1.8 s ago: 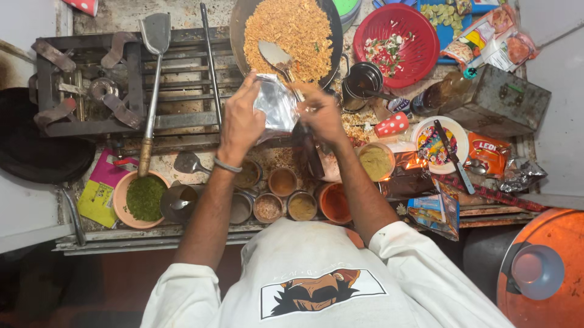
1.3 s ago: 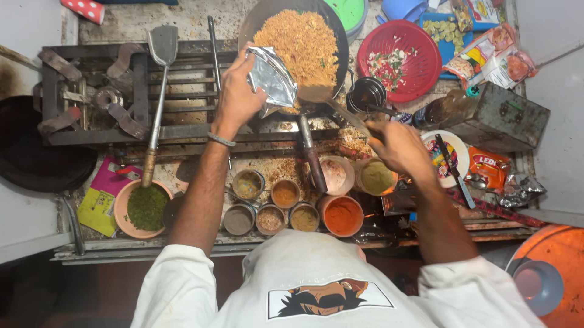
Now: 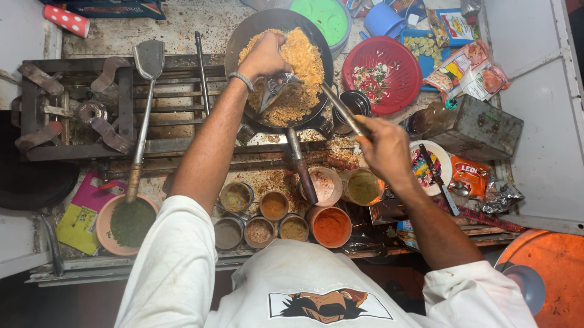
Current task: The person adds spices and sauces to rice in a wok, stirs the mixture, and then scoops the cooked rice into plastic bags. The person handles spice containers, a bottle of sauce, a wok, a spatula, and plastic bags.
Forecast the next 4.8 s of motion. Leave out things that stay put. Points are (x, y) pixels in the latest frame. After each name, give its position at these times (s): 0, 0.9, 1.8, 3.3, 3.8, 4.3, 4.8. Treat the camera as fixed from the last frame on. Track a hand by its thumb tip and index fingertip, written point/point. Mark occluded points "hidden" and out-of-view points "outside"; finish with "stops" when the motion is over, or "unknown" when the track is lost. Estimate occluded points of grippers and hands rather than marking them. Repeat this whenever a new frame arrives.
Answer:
long steel serving spatula: (334, 100) (300, 106) (312, 98) (299, 85) (307, 121) (317, 89) (322, 73)
silver foil bag: (276, 87) (254, 59) (274, 86) (257, 76) (264, 70) (253, 62) (257, 54)
left hand: (286, 69)/(283, 47) (257, 60)/(242, 17) (284, 68)/(276, 29) (264, 62)/(252, 15) (248, 55)/(257, 22) (252, 55)/(245, 11) (252, 52)/(242, 5)
right hand: (358, 137)/(358, 115) (313, 137)/(316, 124) (333, 144)/(329, 118) (327, 138)/(326, 118) (324, 149)/(326, 134) (337, 143)/(340, 123) (327, 134)/(332, 117)

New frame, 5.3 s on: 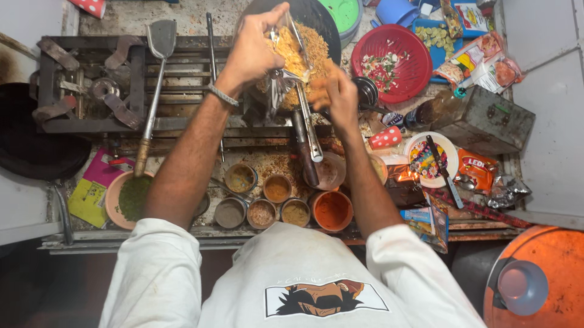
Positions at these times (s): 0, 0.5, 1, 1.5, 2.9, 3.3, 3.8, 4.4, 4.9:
silver foil bag: (287, 59) (319, 94) (452, 153) (451, 229) (449, 220) stops
silver foil bag: (401, 182) (401, 182) (401, 182) (401, 182) (358, 149) (301, 123) (267, 125) (261, 135) (269, 125)
left hand: (277, 56)/(284, 5) (307, 88)/(328, 57) (451, 146)/(487, 133) (468, 216)/(486, 210) (362, 158)/(366, 157) (303, 147)/(293, 151) (237, 109)/(239, 124) (238, 117)/(231, 122) (250, 126)/(252, 114)
right hand: (328, 81)/(322, 73) (347, 83)/(348, 86) (479, 163)/(478, 165) (468, 232)/(466, 236) (393, 143)/(403, 126) (308, 122)/(311, 129) (270, 136)/(273, 138) (268, 140)/(269, 133) (279, 131)/(270, 106)

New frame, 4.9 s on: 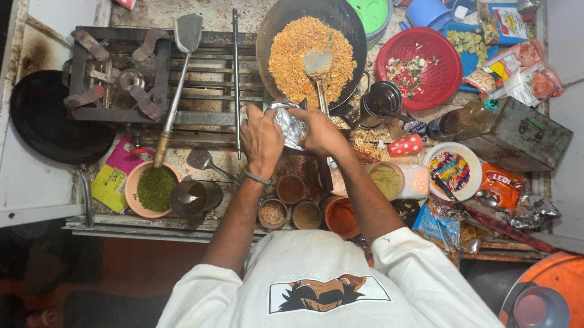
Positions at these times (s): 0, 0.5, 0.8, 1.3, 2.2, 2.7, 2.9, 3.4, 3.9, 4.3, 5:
long steel serving spatula: (322, 98) (326, 92) (392, 89) (336, 91) (322, 100) (354, 80) (370, 79) (351, 88) (343, 121) (336, 81) (370, 111)
silver foil bag: (288, 125) (276, 109) (267, 101) (268, 62) (289, 49) (294, 51) (301, 51) (309, 46) (298, 50) (289, 53) (296, 50)
left hand: (270, 128)/(273, 115) (271, 123)/(262, 102) (263, 116)/(256, 94) (261, 89)/(253, 61) (284, 75)/(275, 49) (288, 65)/(281, 56) (293, 64)/(292, 57) (320, 76)/(304, 32) (297, 62)/(284, 22) (288, 67)/(274, 24) (293, 65)/(283, 22)
right hand: (301, 134)/(293, 108) (340, 138)/(344, 118) (414, 109)/(413, 106) (362, 122)/(368, 118) (337, 139)/(342, 124) (370, 134)/(375, 115) (396, 142)/(401, 120) (383, 142)/(378, 125) (359, 155)/(362, 141) (346, 133)/(353, 116) (384, 157)/(391, 138)

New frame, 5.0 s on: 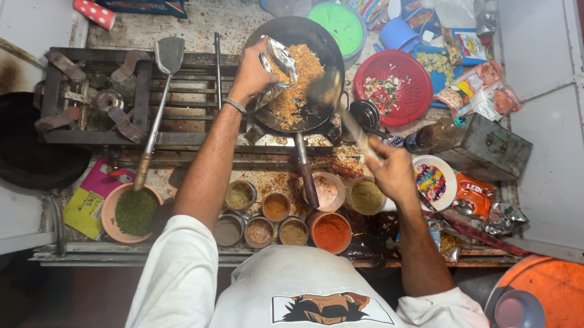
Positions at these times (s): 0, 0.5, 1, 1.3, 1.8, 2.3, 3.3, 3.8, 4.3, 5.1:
long steel serving spatula: (347, 118) (309, 100) (317, 92) (349, 124) (303, 133) (303, 133) (346, 123) (311, 106) (334, 92) (313, 105)
silver foil bag: (277, 67) (266, 60) (278, 65) (276, 66) (282, 77) (291, 89) (262, 63) (266, 56) (284, 64) (257, 44)
left hand: (275, 79)/(264, 41) (266, 67)/(250, 25) (280, 75)/(267, 34) (269, 78)/(260, 36) (273, 86)/(279, 45) (276, 85)/(287, 76) (254, 69)/(248, 32) (264, 71)/(251, 27) (285, 79)/(272, 34) (262, 58)/(241, 13)
right hand: (362, 160)/(368, 142) (320, 142)/(325, 127) (343, 148)/(345, 127) (365, 163)/(370, 143) (297, 94)/(306, 74) (315, 68)/(314, 64) (365, 134)/(366, 128) (324, 148)/(330, 134) (355, 154)/(361, 129) (326, 152)/(334, 133)

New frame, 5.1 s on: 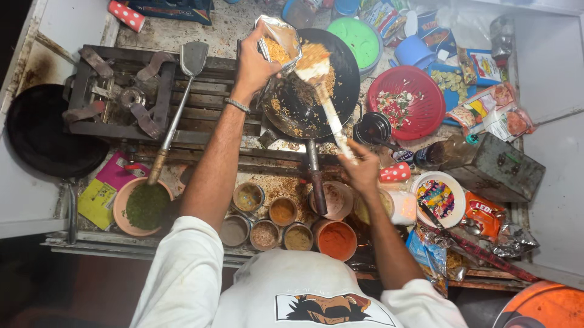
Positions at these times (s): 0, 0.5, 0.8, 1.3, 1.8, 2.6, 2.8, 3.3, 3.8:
long steel serving spatula: (328, 108) (341, 93) (341, 144) (318, 89) (410, 174) (479, 302) (475, 292) (515, 289) (415, 144)
silver foil bag: (278, 47) (292, 59) (277, 62) (252, 88) (325, 100) (437, 187) (429, 187) (411, 172) (302, 137)
left hand: (282, 61)/(266, 18) (292, 70)/(278, 29) (277, 73)/(261, 35) (252, 98)/(236, 61) (325, 110)/(320, 72) (426, 194)/(440, 160) (419, 194)/(428, 161) (401, 182)/(407, 146) (297, 146)/(287, 109)
right hand: (338, 155)/(347, 137) (362, 151)/(369, 131) (354, 172)/(359, 158) (326, 133)/(332, 122) (403, 244)/(415, 228) outside (455, 319)/(462, 314) (526, 327)/(514, 319) (437, 193)/(438, 175)

